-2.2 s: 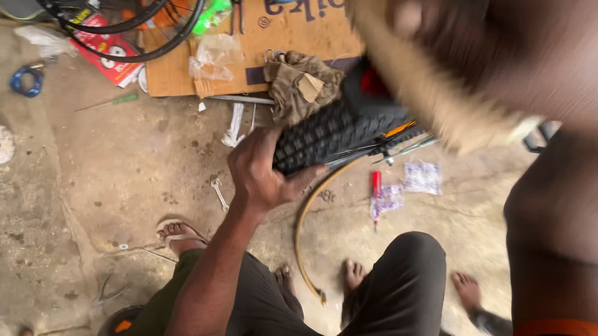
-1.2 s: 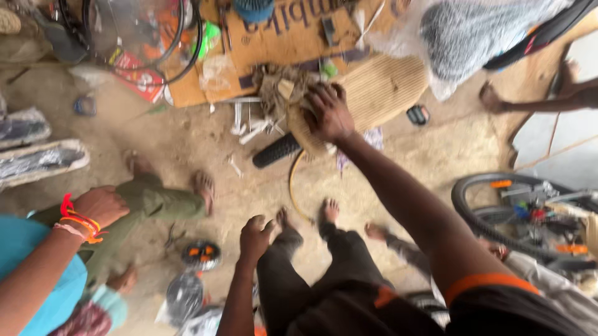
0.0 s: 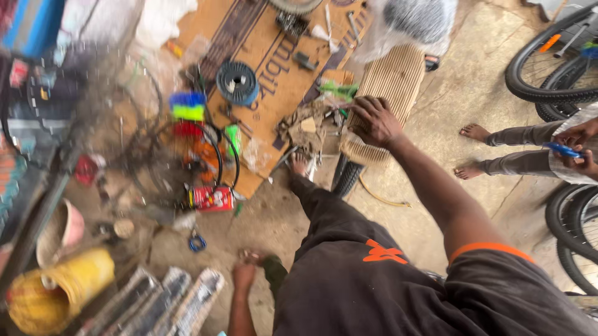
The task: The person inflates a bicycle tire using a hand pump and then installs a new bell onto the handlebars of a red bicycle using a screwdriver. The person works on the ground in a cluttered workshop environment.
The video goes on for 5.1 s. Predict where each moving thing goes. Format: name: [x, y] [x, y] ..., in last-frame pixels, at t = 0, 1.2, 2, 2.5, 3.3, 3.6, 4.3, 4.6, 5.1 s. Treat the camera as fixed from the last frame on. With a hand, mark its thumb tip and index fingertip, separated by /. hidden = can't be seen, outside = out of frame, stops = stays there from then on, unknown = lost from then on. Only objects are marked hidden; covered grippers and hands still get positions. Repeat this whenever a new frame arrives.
white bicycle in protective wrapping: [400, 58] outside outside outside outside outside outside outside outside
left hand: [256, 248]/[252, 256] [268, 26]/[258, 25] [406, 22]/[388, 9] [409, 11]/[407, 5] outside outside outside outside outside
right hand: [355, 127]/[357, 102] [404, 87]/[418, 91] [407, 90]/[418, 99] [523, 59]/[499, 58] [501, 17]/[485, 27] [438, 46]/[433, 60] [450, 48]/[432, 52] [459, 61]/[438, 63] [447, 98]/[430, 106]

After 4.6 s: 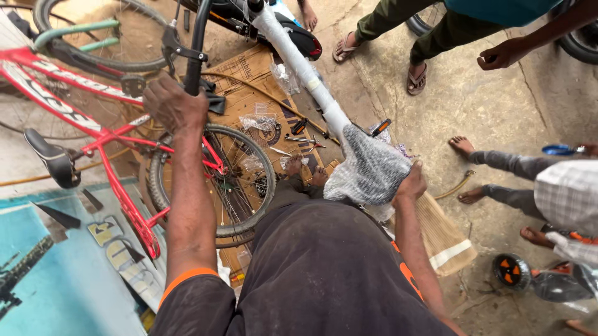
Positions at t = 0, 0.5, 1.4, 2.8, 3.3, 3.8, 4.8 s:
white bicycle in protective wrapping: [332, 112] [358, 110] [332, 134] [315, 121] [351, 118] [427, 131] [478, 176]
left hand: [202, 88]/[168, 78] [233, 77]/[190, 49] [200, 120]/[148, 107] [169, 114]/[160, 111] [214, 133]/[205, 129] [273, 104]/[262, 93] [350, 100]/[326, 82]
right hand: [422, 162]/[407, 166] [444, 183]/[434, 184] [413, 241]/[408, 231] [403, 233]/[399, 225] [462, 232]/[459, 224] [521, 252]/[513, 241] [442, 175]/[448, 174]

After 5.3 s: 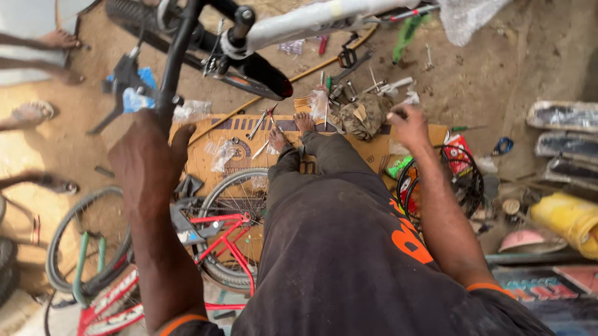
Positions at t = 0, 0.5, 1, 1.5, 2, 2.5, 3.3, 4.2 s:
white bicycle in protective wrapping: [346, 13] [387, 20] [387, 30] [367, 20] [364, 24] [363, 21] [362, 29] [371, 33]
left hand: [191, 128]/[157, 124] [194, 146]/[173, 160] [226, 166]/[208, 181] [228, 178]/[213, 187] [250, 185]/[236, 190] [264, 185]/[260, 184] [290, 182]/[284, 185] [301, 180]/[287, 186]
right hand: [390, 114]/[393, 109] [406, 137]/[411, 130] outside outside outside outside outside outside

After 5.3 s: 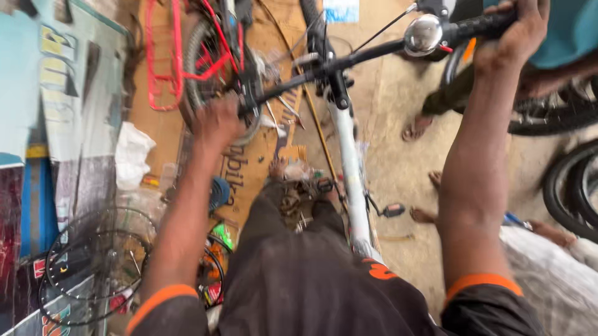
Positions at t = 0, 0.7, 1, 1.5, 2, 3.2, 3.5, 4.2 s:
white bicycle in protective wrapping: [355, 191] [363, 220] [370, 230] [398, 207] [414, 217] [383, 198] stops
red-handled screwdriver: hidden hidden hidden [357, 198] [357, 198] [353, 191] [331, 194] [207, 214]
left hand: [243, 124]/[235, 110] [254, 116]/[234, 82] [258, 115]/[248, 82] unknown

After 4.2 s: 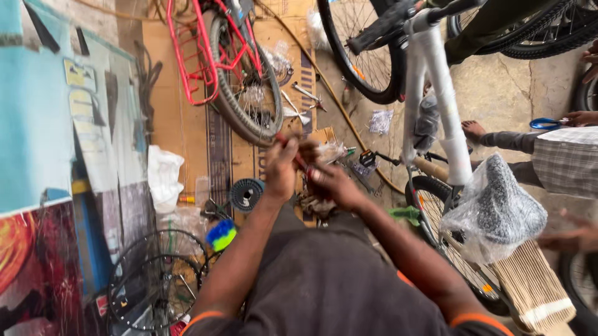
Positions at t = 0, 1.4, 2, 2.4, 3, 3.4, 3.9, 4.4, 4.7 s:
red bicycle with rear rack: [220, 47] [220, 47] [220, 47] [206, 3] [208, 13] outside [207, 4] outside outside
red-handled screwdriver: [297, 159] [291, 146] [305, 112] [314, 119] [303, 99] [285, 92] [264, 67] outside outside
left hand: [289, 142]/[298, 134] [287, 89]/[297, 98] [254, 85]/[249, 80] [220, 82]/[218, 86] [218, 93]/[219, 105] [193, 93]/[193, 106] [233, 98]/[229, 110] [225, 93]/[222, 103] [224, 93]/[222, 101]
right hand: [312, 177]/[305, 174] [482, 150]/[458, 134] [299, 124]/[300, 110] [304, 135]/[311, 130] [300, 125]/[307, 120] [290, 124]/[296, 117] [272, 97]/[276, 90] outside/[230, 2] outside

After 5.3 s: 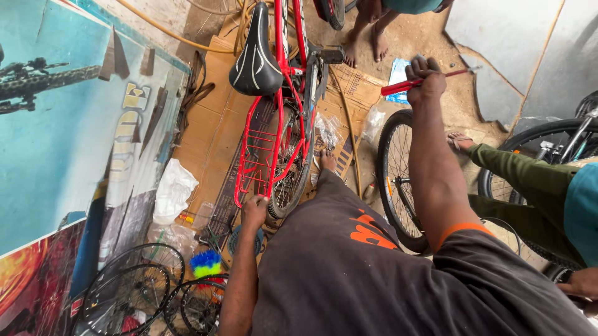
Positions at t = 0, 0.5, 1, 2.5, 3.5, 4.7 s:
red bicycle with rear rack: [285, 84] [282, 95] [274, 93] stops
red-handled screwdriver: [420, 83] [420, 98] [398, 88] [176, 233] [225, 251] [303, 300]
bicycle bell in plastic bag: hidden [412, 46] [401, 65] [168, 262] [169, 275] [274, 304]
left hand: [267, 198]/[263, 198] [258, 214]/[256, 215] [246, 232]/[244, 233] [167, 267]/[171, 246] [143, 299]/[163, 261] [275, 313]/[276, 292]
right hand: [419, 67]/[428, 54] [424, 76]/[428, 65] [414, 47]/[407, 56] [173, 258]/[170, 253] [213, 265]/[208, 256] [287, 302]/[300, 302]

